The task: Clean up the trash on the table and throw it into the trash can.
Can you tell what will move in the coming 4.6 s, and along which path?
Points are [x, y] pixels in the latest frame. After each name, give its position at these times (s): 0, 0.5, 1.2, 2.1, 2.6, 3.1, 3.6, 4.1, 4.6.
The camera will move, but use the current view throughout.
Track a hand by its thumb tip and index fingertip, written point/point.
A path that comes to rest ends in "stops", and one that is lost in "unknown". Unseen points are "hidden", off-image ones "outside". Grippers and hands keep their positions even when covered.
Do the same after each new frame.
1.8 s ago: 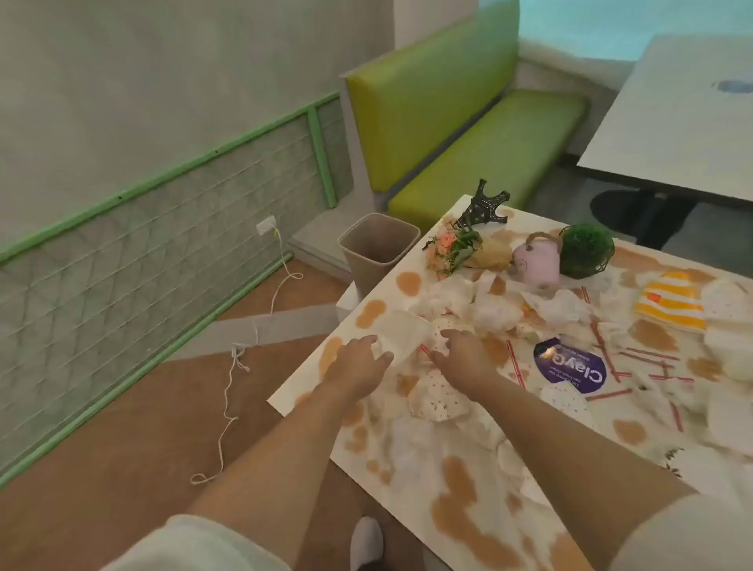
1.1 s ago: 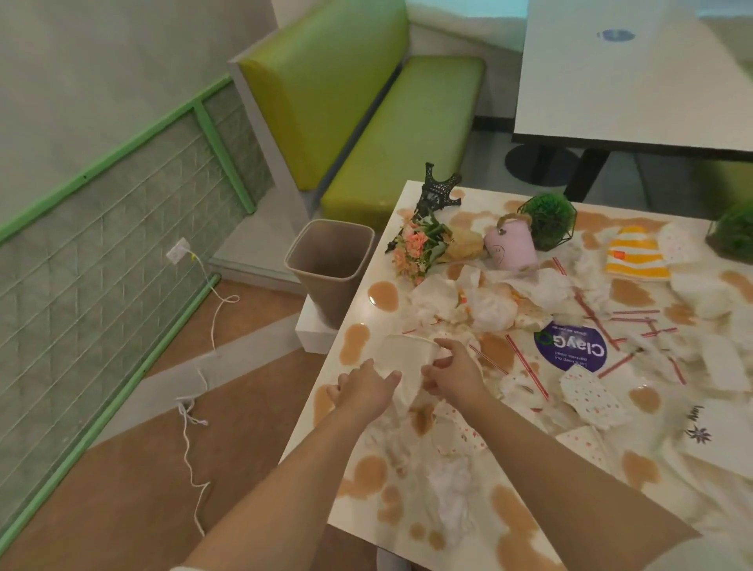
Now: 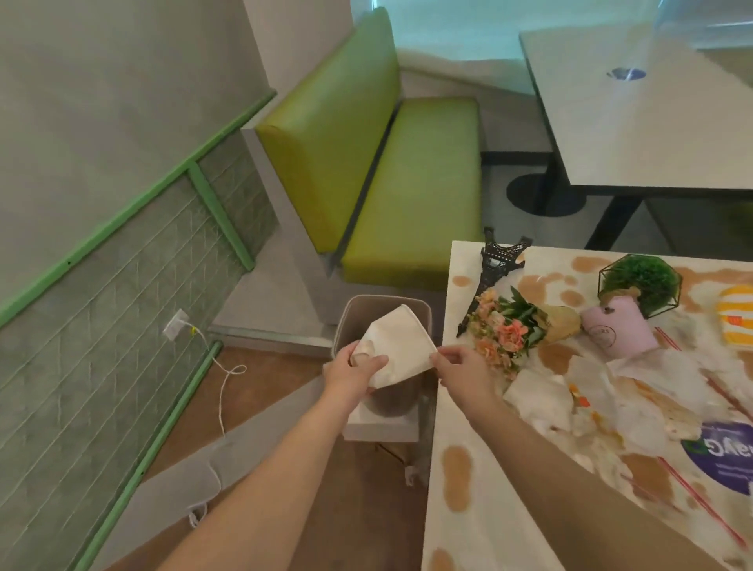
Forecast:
small crumpled white tissue: hidden hidden hidden [543, 431] [523, 409] [417, 370] [363, 329] [376, 344] [392, 361]
crumpled off-white tissue: [599, 470] [599, 470] [599, 470] [599, 470] [584, 448] [464, 379] [397, 336] [403, 349] [409, 363]
left hand: [391, 356]/[366, 344] [372, 328]/[347, 316] [462, 388]/[459, 390] [535, 428]/[530, 414] [511, 401]/[515, 393] [400, 362]/[411, 351] [358, 328]/[363, 318] [391, 334]/[394, 333] [493, 373]/[493, 378]
right hand: [435, 349]/[436, 349] [437, 348]/[430, 342] [510, 418]/[500, 407] [617, 497]/[617, 470] [620, 453]/[599, 439] [491, 372]/[477, 365] [411, 335]/[410, 332] [425, 347]/[420, 347] [562, 384]/[553, 387]

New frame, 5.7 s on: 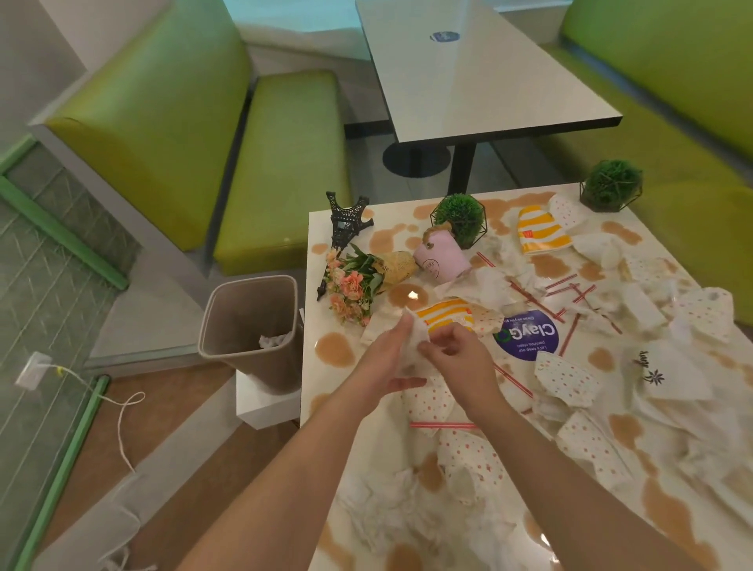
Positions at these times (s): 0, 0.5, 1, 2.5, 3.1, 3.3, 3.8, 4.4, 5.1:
thin white tissue: [415, 338] [378, 377] [343, 382] hidden hidden hidden hidden hidden hidden
red striped straw: [444, 425] [420, 422] [403, 392] hidden hidden hidden hidden hidden hidden
flattened white paper cup: [381, 326] [381, 326] [381, 326] [381, 326] [381, 326] [382, 339] [369, 350] [334, 363] [255, 334]
red striped straw: [390, 371] [390, 371] [390, 371] [390, 371] [390, 371] [390, 371] [390, 371] [383, 381] [282, 306]
left hand: [410, 314]/[421, 330] [387, 362]/[385, 382] [351, 373]/[339, 379] [291, 317]/[293, 317] [366, 338]/[361, 329] [370, 338]/[360, 325] [361, 342]/[344, 328] [327, 353]/[311, 343] [231, 332]/[218, 320]
right hand: [418, 342]/[426, 342] [418, 418]/[423, 406] [393, 394]/[396, 392] [321, 317]/[318, 322] [404, 323]/[398, 307] [399, 322]/[399, 315] [391, 327]/[390, 334] [393, 371]/[392, 361] [290, 320]/[285, 313]

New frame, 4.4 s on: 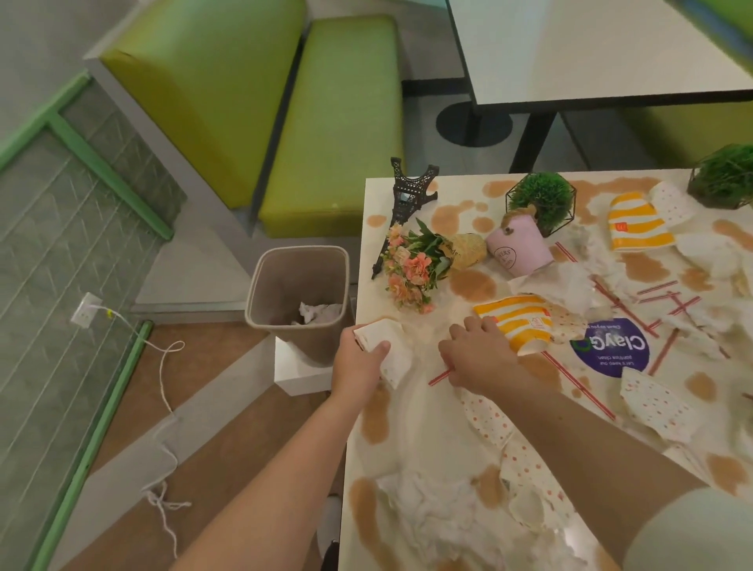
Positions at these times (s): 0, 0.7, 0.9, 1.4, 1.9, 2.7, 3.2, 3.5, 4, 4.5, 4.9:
flattened white paper cup: [386, 348] [303, 306] [297, 290] [316, 309] [316, 309] [316, 309] [316, 309] [316, 309] hidden hidden hidden
red striped straw: [441, 377] [341, 284] [325, 281] [293, 315] [293, 315] [293, 315] [293, 315] [293, 315] hidden hidden hidden
large crumpled white tissue: [433, 514] [433, 514] [433, 514] [433, 514] [433, 514] [447, 490] [397, 419] [347, 375] [304, 305] stops
left hand: [384, 340]/[366, 327] [283, 305]/[270, 290] [273, 285]/[259, 273] [274, 294]/[275, 287] [332, 352]/[336, 347] [427, 510]/[432, 492] [383, 429]/[395, 413] [328, 380]/[350, 361] [291, 298]/[288, 288] [331, 306]/[332, 302] [410, 355]/[410, 351]
right hand: [453, 367]/[452, 355] [348, 300]/[344, 292] [328, 275]/[328, 270] [316, 288]/[325, 274] [380, 347]/[382, 348] [475, 530]/[475, 504] [409, 441]/[406, 442] [346, 374]/[351, 379] [330, 306]/[318, 299] [376, 326]/[369, 319] [463, 366]/[447, 355]

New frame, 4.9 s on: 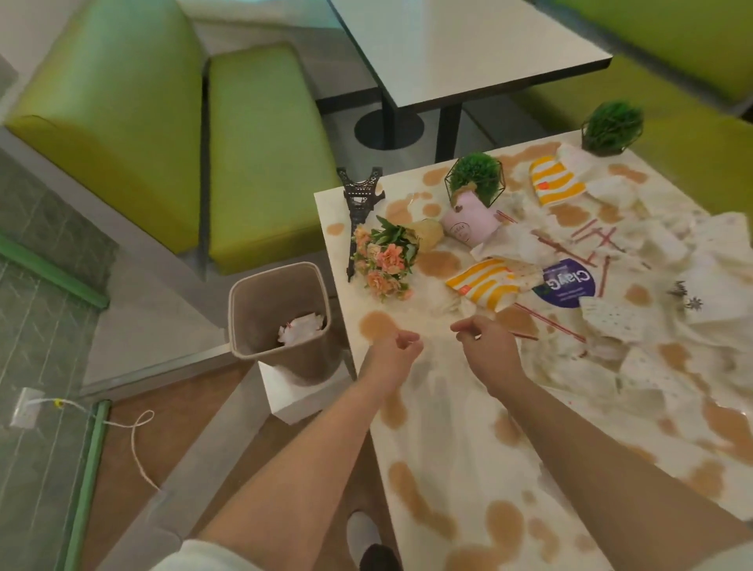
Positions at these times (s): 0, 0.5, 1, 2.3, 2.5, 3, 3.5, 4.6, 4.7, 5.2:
flattened polka-dot paper cup: [508, 358] [505, 358] [467, 337] [308, 325] [276, 318] hidden hidden hidden hidden hidden
flattened yellow striped cup: [485, 284] [485, 284] [498, 283] [373, 297] [340, 295] [300, 321] [308, 337] stops
small crumpled tissue scrap: [445, 303] [445, 303] [445, 303] [445, 303] [445, 303] [445, 303] [445, 303] [483, 318] [472, 325] [436, 337]
thin dark red straw: [521, 334] [521, 334] [521, 334] [521, 334] [521, 334] [521, 334] [521, 334] [521, 334] [521, 334] [485, 325]
left hand: [423, 339]/[419, 336] [497, 355]/[480, 359] [463, 331]/[434, 331] [301, 324]/[281, 328] [270, 315]/[251, 318] [256, 323]/[255, 324] [344, 309]/[346, 314] [467, 305]/[471, 313] [462, 310]/[458, 313] [439, 331]/[425, 331]
right hand: [472, 334]/[455, 329] [538, 361]/[522, 347] [527, 297]/[535, 292] [374, 317]/[383, 302] [333, 311]/[346, 301] [303, 312]/[317, 301] [394, 303]/[398, 312] [493, 320]/[489, 298] [503, 309]/[494, 300] [494, 325]/[497, 330]

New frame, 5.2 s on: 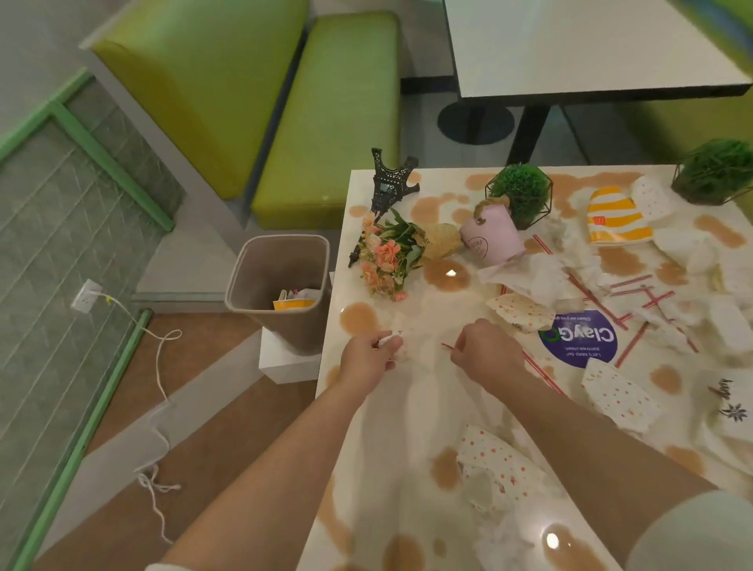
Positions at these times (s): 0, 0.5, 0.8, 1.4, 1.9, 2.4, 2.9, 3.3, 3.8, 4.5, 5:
small crumpled tissue scrap: [391, 341] [293, 299] [260, 279] hidden hidden hidden hidden hidden hidden hidden hidden
thin dark red straw: [448, 346] [319, 279] [278, 260] hidden hidden hidden hidden hidden hidden hidden hidden
white paper napkin: [529, 277] [529, 277] [529, 277] [529, 277] [529, 277] [529, 277] [538, 269] [538, 270] [499, 279] [407, 275] [368, 260]
cream folded paper piece: hidden hidden hidden hidden hidden hidden hidden hidden hidden [520, 278] [423, 262]
left hand: [397, 336]/[389, 332] [292, 294]/[280, 287] [252, 275]/[249, 272] [282, 266]/[285, 268] [391, 278]/[391, 282] [455, 292]/[458, 295] [519, 267]/[496, 259] [522, 276]/[520, 274] [471, 260]/[463, 272] [418, 266]/[409, 270] [368, 269]/[355, 247]
right hand: [461, 349]/[464, 356] [333, 257]/[339, 257] [296, 245]/[297, 246] [315, 263]/[309, 264] [423, 290]/[418, 296] [537, 300]/[541, 270] [569, 259]/[556, 244] [569, 256]/[555, 240] [549, 296]/[552, 279] [537, 281]/[543, 280] [438, 251]/[436, 249]

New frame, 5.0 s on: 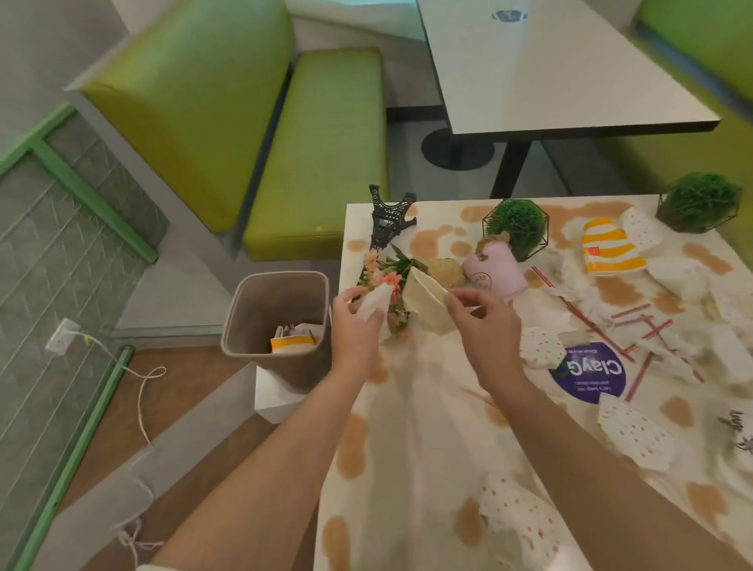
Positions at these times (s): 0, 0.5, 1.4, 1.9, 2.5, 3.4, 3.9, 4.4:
white paper napkin: [374, 301] [266, 301] hidden hidden hidden hidden hidden hidden
cream folded paper piece: [428, 300] [314, 301] [301, 335] [301, 335] [301, 335] [301, 335] [301, 335] hidden
red striped straw: [553, 408] [553, 408] [553, 408] [553, 408] [542, 397] [568, 353] [401, 349] [301, 313]
flattened polka-dot paper cup: [541, 347] [541, 347] [541, 347] [541, 347] [541, 347] [519, 337] [357, 338] [273, 327]
left hand: [376, 312]/[362, 289] [262, 308]/[249, 301] [364, 331]/[364, 338] [481, 369]/[479, 372] [490, 363]/[491, 367] [510, 339]/[500, 335] [359, 348]/[345, 335] [256, 310]/[234, 313]
right hand: [450, 295]/[449, 294] [312, 290]/[311, 290] [400, 337]/[401, 345] [565, 397]/[562, 407] [542, 402]/[572, 414] [556, 350]/[562, 359] [398, 347]/[394, 338] [306, 311]/[303, 307]

